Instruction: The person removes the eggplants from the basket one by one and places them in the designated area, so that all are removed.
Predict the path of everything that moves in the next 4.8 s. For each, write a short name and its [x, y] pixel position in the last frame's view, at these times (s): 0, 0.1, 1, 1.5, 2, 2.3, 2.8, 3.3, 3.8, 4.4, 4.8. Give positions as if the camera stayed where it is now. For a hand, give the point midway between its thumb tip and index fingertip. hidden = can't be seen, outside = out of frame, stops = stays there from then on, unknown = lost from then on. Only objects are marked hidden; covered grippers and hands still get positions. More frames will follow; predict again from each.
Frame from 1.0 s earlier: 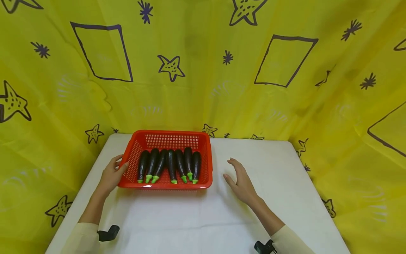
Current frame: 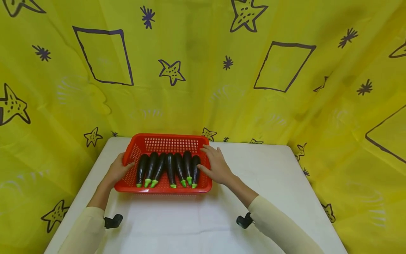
dark purple eggplant: [195, 171] [195, 171] [195, 171] [195, 171] [194, 171] [194, 171] [193, 170] [193, 168] [195, 166] [201, 158] [212, 153]
right hand: [201, 158] [200, 157] [193, 153] [194, 158] [194, 161] [193, 159] [190, 159] [190, 160] [194, 156] [205, 146] [218, 140]

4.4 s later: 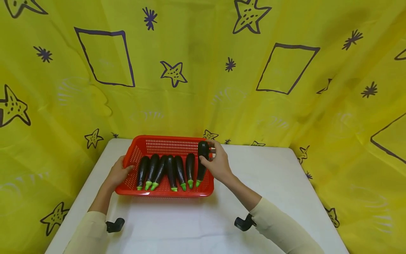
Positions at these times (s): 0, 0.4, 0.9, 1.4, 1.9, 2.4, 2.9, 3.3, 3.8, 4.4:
dark purple eggplant: [202, 161] [214, 155] [223, 157] [225, 164] [223, 167] stops
right hand: [206, 149] [219, 143] [229, 145] [230, 153] [228, 156] [228, 157] [229, 158] [229, 158] [230, 154] [220, 149]

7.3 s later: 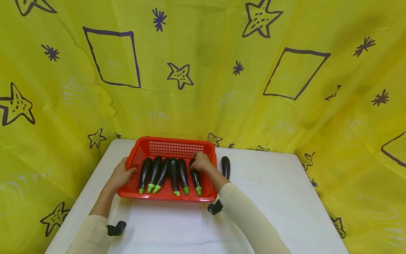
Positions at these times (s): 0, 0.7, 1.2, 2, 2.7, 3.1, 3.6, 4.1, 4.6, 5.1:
dark purple eggplant: [195, 175] [192, 175] [194, 172] [197, 165] [205, 163] [215, 161] [225, 163] [231, 166] [236, 170] [237, 172]
right hand: [194, 163] [193, 163] [194, 159] [199, 151] [210, 148] [220, 146] [231, 149] [236, 151] [241, 157] [242, 159]

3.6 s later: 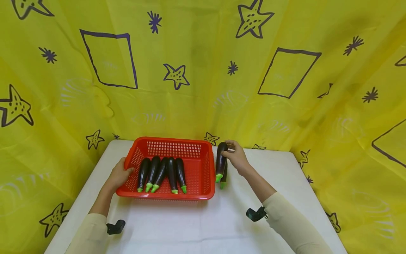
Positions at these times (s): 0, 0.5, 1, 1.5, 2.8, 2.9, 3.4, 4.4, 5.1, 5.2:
dark purple eggplant: [221, 160] [226, 163] [231, 167] stops
right hand: [227, 147] [232, 150] [237, 155] [239, 158] [237, 159] [237, 159] [238, 157] [223, 150] [211, 150] [209, 151]

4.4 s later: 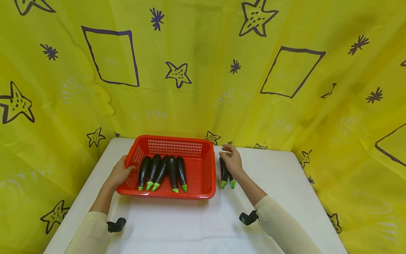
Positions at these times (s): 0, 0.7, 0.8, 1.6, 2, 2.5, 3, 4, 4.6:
right hand: [224, 149] [212, 149] [210, 150] [197, 152] [193, 153] [188, 156] [185, 158] [179, 167] [184, 168]

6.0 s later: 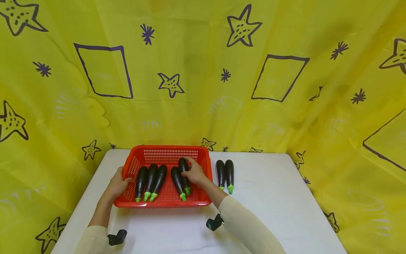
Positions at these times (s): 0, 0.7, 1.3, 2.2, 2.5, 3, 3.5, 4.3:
dark purple eggplant: [185, 175] [184, 172] [192, 167] [209, 164] [216, 164] [227, 165] [234, 167] [238, 173]
right hand: [186, 166] [186, 162] [194, 156] [213, 153] [220, 153] [231, 155] [239, 158] [243, 165]

